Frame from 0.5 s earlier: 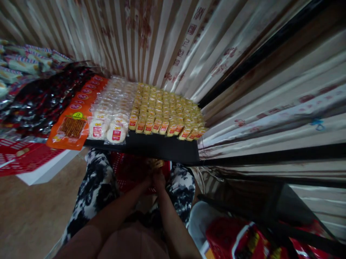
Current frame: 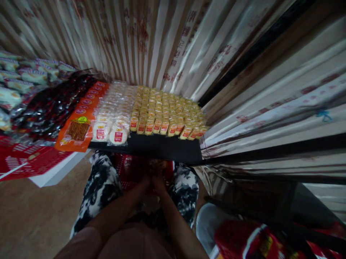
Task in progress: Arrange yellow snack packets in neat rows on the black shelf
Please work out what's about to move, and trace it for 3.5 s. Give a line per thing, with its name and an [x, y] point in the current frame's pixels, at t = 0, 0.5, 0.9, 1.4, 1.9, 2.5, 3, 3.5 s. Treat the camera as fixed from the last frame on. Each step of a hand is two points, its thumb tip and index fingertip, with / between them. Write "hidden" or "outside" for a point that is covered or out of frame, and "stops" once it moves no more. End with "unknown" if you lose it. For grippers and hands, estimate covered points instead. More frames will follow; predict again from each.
yellow snack packet with red label: hidden [150, 173] [150, 171] [161, 165] [173, 157] [181, 133] stops

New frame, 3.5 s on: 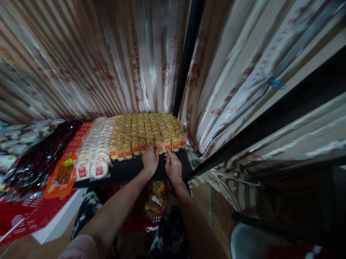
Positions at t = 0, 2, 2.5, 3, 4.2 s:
yellow snack packet with red label: hidden hidden hidden [146, 194] [146, 182]
right hand: [169, 158]/[166, 148] [142, 204]/[144, 200] [148, 197]/[145, 194] [142, 194]/[143, 188] [146, 193]/[151, 181]

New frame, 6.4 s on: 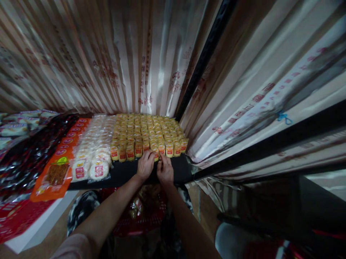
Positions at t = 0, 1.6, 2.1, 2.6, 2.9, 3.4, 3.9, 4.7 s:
yellow snack packet with red label: hidden hidden hidden [138, 197] [138, 188] [142, 157] [146, 152] [146, 153]

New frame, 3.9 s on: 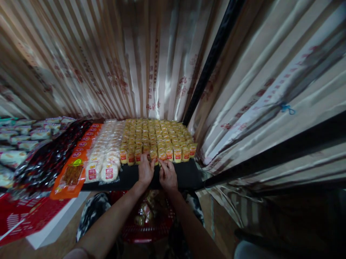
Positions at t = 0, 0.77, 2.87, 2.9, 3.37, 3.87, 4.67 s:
yellow snack packet with red label: hidden hidden hidden hidden [141, 201] [142, 182] [147, 158]

